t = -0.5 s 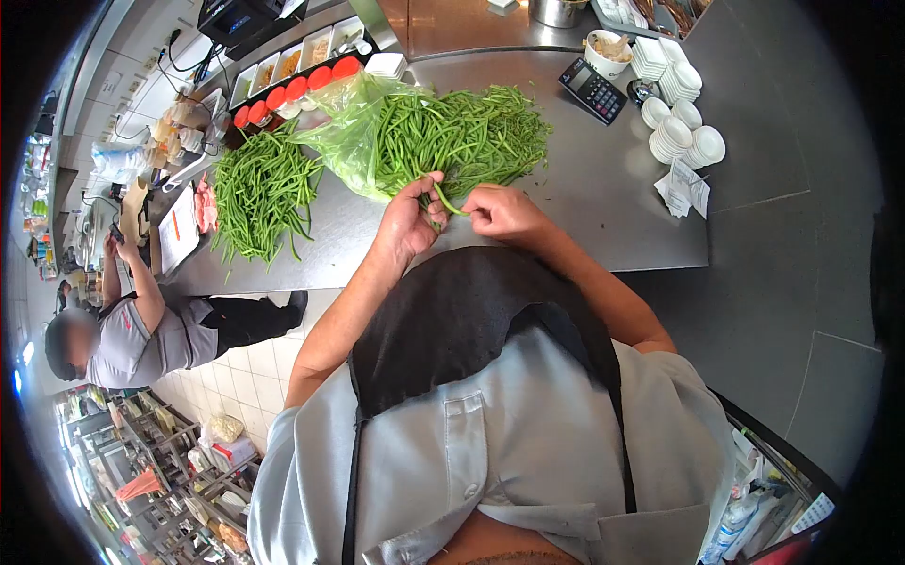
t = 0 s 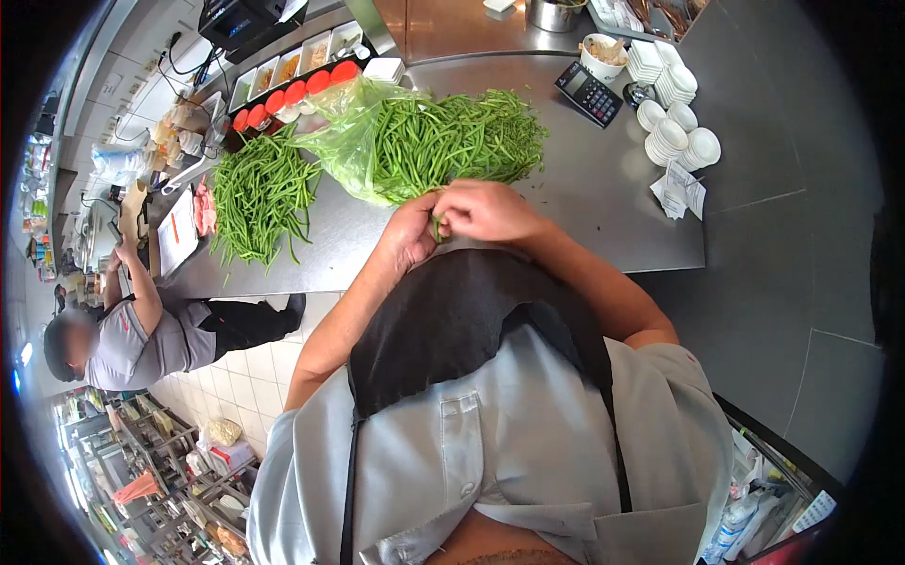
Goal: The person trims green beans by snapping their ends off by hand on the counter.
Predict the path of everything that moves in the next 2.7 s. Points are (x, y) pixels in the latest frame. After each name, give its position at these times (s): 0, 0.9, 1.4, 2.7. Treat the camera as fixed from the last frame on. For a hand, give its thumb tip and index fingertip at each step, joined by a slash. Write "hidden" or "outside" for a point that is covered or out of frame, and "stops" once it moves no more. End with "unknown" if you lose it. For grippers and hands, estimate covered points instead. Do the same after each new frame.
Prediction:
small bunch of green beans: (437, 225) (448, 209) (436, 203) (453, 189)
left hand: (439, 194)/(453, 197) (451, 215)/(451, 209) (451, 204)/(453, 205) (462, 197)/(464, 186)
right hand: (450, 218)/(449, 214) (464, 209)/(468, 206) (464, 206)/(470, 212) (478, 188)/(474, 196)

